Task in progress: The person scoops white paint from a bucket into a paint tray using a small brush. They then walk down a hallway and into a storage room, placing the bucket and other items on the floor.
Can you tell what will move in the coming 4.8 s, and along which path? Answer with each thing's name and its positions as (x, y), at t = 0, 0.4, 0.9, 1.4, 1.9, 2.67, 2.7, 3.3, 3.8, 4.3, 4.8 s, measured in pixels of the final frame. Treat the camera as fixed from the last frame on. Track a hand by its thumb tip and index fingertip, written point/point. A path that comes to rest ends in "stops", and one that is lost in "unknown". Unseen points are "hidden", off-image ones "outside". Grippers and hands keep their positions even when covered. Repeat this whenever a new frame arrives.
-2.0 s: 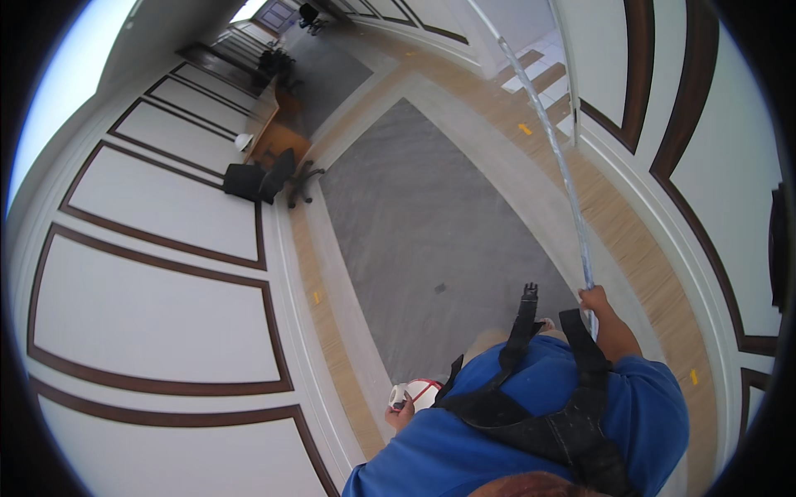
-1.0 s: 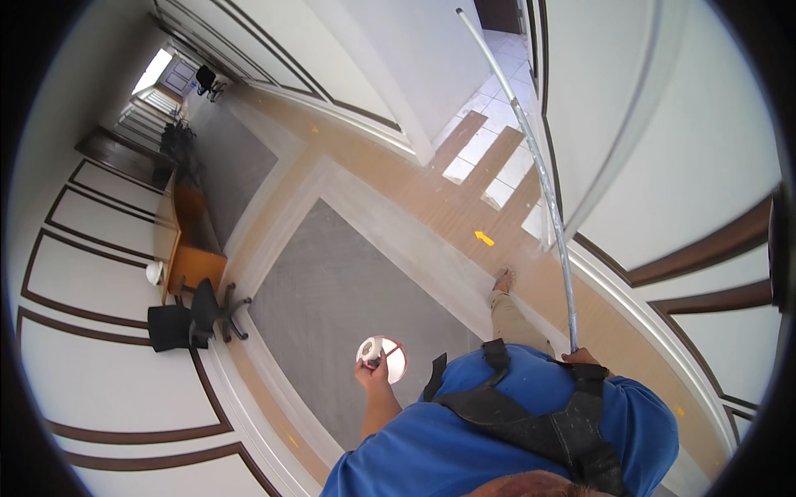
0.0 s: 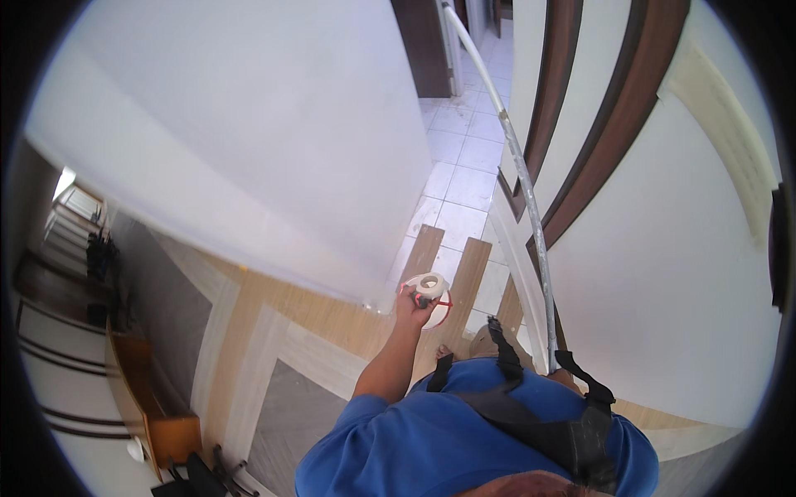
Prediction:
long metal pole: (525, 180) (506, 153) (523, 133) (527, 122) (566, 111) (568, 24) (563, 22) (513, 7) outside outside outside
white paint bucket with red handle: (434, 308) (438, 228) (460, 152) (474, 108) (480, 76) (489, 48) (488, 45) (468, 31) (447, 35) (434, 35) (430, 30)
roll of masking tape: (430, 286) (443, 209) (467, 136) (481, 97) (480, 67) (484, 41) (483, 39) (459, 26) (440, 33) (427, 32) (423, 28)
red and black utility knife: (420, 299) (429, 219) (455, 142) (469, 99) (471, 68) (479, 43) (478, 41) (459, 28) (445, 28) (432, 29) (421, 29)
left hand: (414, 285)/(422, 277) (430, 203)/(438, 204) (455, 130)/(462, 134) (472, 90)/(477, 96) (472, 61)/(476, 66) (478, 37)/(481, 41) (477, 36)/(480, 40) (455, 24)/(454, 27) (434, 32)/(437, 32) (421, 31)/(423, 32) (418, 27)/(418, 28)
right hand: (526, 360)/(529, 363) (479, 282)/(481, 286) (470, 188)/(472, 194) (481, 131)/(483, 137) (498, 94)/(498, 99) (536, 49)/(535, 50) (535, 45)/(534, 46) (517, 25)/(518, 28) (495, 14)/(497, 17) (478, 13)/(480, 16) (480, 12)/(483, 15)

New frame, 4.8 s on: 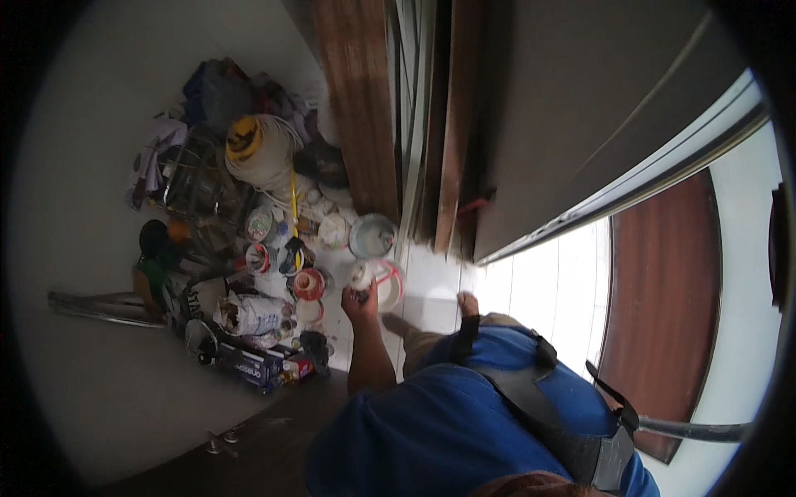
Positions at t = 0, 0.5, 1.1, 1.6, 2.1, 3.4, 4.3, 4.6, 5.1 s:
long metal pole: (696, 431) (610, 295) (401, 99) (435, 60) (474, 68) (463, 159) hidden hidden hidden
white paint bucket with red handle: (383, 286) (341, 293) (305, 323) (307, 326) (322, 312) (322, 322) (293, 344) (283, 353) (278, 353)
roll of masking tape: (362, 275) (328, 277) (286, 313) (280, 325) (295, 317) (311, 322) (301, 333) (292, 343) (288, 351)
red and black utility knife: (359, 294) (325, 297) hidden hidden hidden (315, 340) (298, 347) (290, 356) (287, 366)
left hand: (347, 285)/(349, 281) (314, 282)/(321, 274) (274, 321)/(278, 313) (273, 332)/(276, 323) (287, 324)/(291, 316) (301, 333)/(307, 323) (290, 343)/(297, 333) (284, 352)/(291, 343) (280, 363)/(286, 355)
right hand: (567, 384)/(572, 382) (480, 319)/(498, 325) outside/(449, 14) outside outside (494, 83)/(502, 84) (389, 222)/(394, 216) (371, 256)/(380, 251) (332, 242)/(339, 236)

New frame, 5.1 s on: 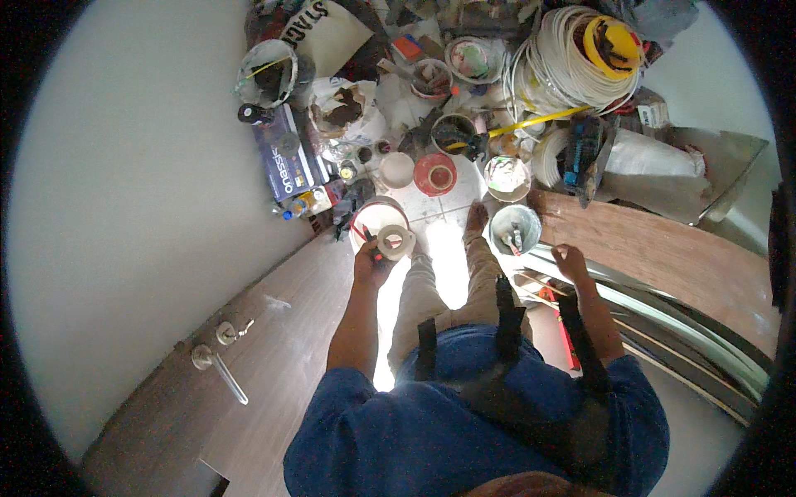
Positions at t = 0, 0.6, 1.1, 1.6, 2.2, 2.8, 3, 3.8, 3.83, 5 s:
white paint bucket with red handle: (379, 224) (410, 214) (410, 212) (411, 210) (421, 198) (424, 189) (424, 187) (426, 166) stops
roll of masking tape: (394, 241) (420, 237) (424, 234) (424, 233) (437, 223) (440, 207) (435, 204) (441, 183) (440, 182) hidden
red and black utility knife: (374, 250) (405, 238) (407, 233) (408, 231) (420, 218) (424, 200) (419, 196) (423, 176) (423, 175) (380, 204)
bucket of pinkish paint: (435, 175) (435, 175) (437, 177) (460, 180) (468, 186) (469, 187) (467, 190) (473, 188) stops
red bucket lid topped with tape rolls: (437, 175) (437, 175) (438, 177) (462, 182) (469, 188) (470, 189) (468, 191) (474, 190) stops
left hand: (372, 241)/(383, 234) (406, 237)/(410, 232) (410, 234)/(411, 230) (412, 232)/(414, 227) (423, 217)/(426, 215) (426, 203)/(428, 196) (422, 199)/(423, 192) (427, 179)/(426, 170) (426, 178)/(426, 169) (394, 213)/(383, 205)
right hand: (552, 250)/(556, 248) (477, 193)/(479, 193) (460, 178)/(461, 173) (480, 194)/(483, 193) (491, 198)/(493, 197) (489, 200)/(493, 195) (487, 200)/(489, 197) (494, 193)/(494, 194) (494, 193)/(494, 194) (492, 203)/(499, 193)

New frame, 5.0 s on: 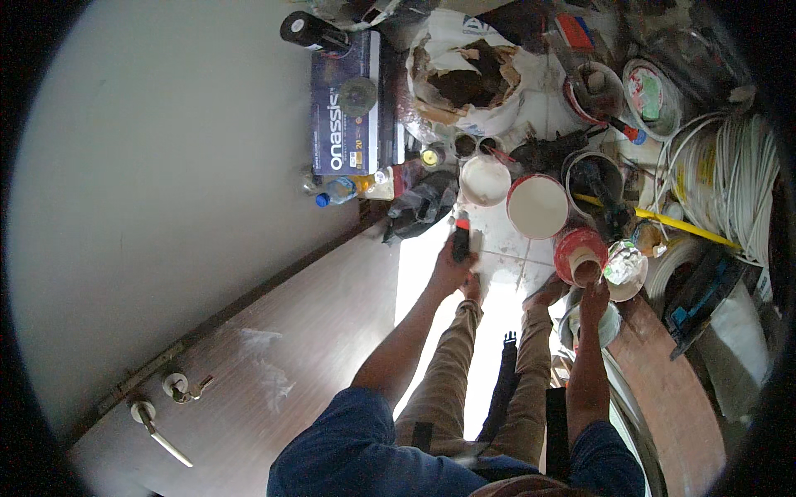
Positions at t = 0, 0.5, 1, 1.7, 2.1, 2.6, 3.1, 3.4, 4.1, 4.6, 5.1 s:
red and black utility knife: (461, 237) (331, 123) (325, 133) (324, 143) stops
red bucket lid topped with tape rolls: (581, 257) (581, 257) (581, 257) (581, 257) (582, 257) (581, 256) (576, 264) (570, 269) (570, 270) (568, 275) (558, 278)
left hand: (474, 257)/(464, 236) (337, 142)/(314, 117) (342, 145)/(305, 122) (436, 346)/(417, 319) (464, 332)/(453, 307) (582, 265)/(551, 242) (569, 282)/(550, 242) (562, 285)/(549, 245) (554, 283)/(547, 245) (550, 284)/(547, 244) (546, 278)/(546, 242)
right hand: (587, 285)/(599, 277) (589, 294)/(599, 291) (597, 293)/(602, 289) (563, 272)/(582, 255) (568, 271)/(597, 263) (594, 257)/(600, 253) (589, 268)/(589, 275) (582, 275)/(586, 283) (578, 287)/(586, 284) (576, 294)/(585, 285) (559, 303)/(568, 293)

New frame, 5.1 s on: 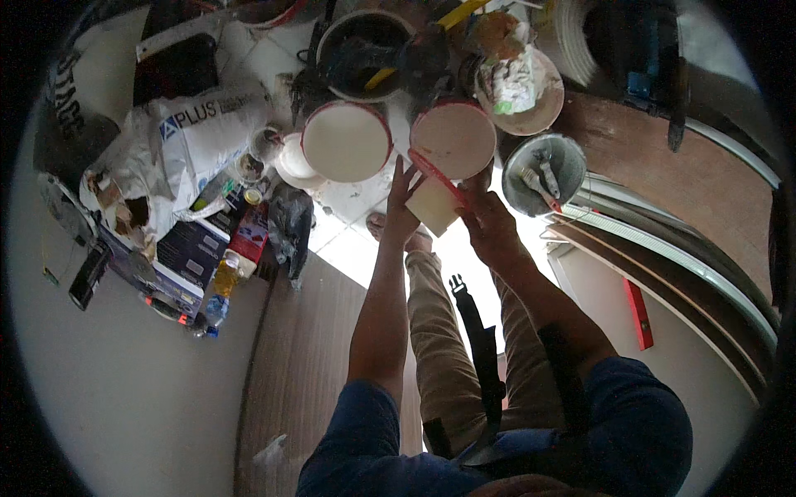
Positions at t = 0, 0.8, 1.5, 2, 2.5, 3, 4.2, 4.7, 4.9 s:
red bucket lid topped with tape rolls: (437, 186) (423, 230) (448, 190) (452, 160) (445, 190) (441, 180) (444, 157) (452, 140) (454, 141)
left hand: (433, 191)/(398, 156) (424, 229)/(402, 189) (444, 205)/(409, 163) (434, 179)/(408, 152) (421, 216)/(407, 191) (431, 203)/(409, 182) (455, 191)/(405, 170) (422, 168)/(405, 154) (426, 168)/(417, 154)
right hand: (463, 212)/(464, 191) (452, 250)/(454, 234) (485, 204)/(501, 184) (494, 157)/(494, 145) (487, 177)/(484, 164) (488, 163)/(492, 150) (469, 134)/(471, 126) (487, 160)/(486, 144) (485, 156)/(485, 145)

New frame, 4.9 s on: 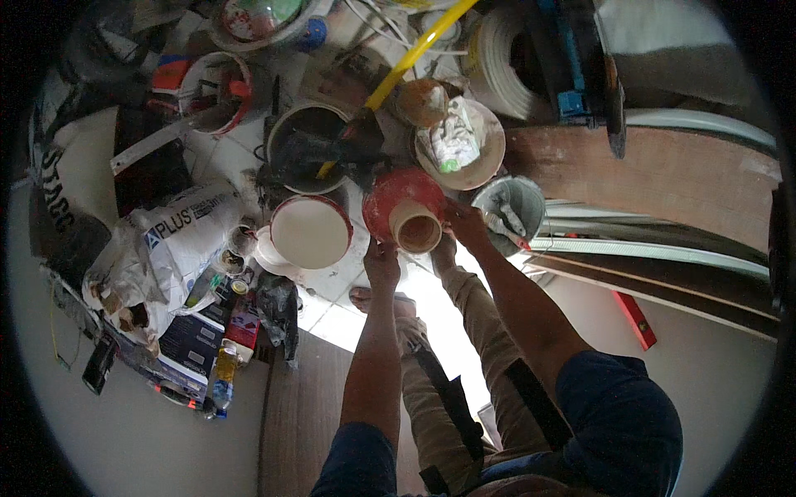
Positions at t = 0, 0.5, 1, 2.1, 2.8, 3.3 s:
left hand: (390, 239)/(380, 226) (393, 274)/(384, 257) (386, 395)/(377, 394) (327, 460)/(320, 438) (330, 464)/(311, 443) (372, 463)/(350, 448)
right hand: (443, 215)/(440, 204) (443, 221)/(440, 216) (518, 301)/(520, 294) (539, 250)/(539, 246) (566, 271)/(570, 270) (578, 242)/(586, 234)

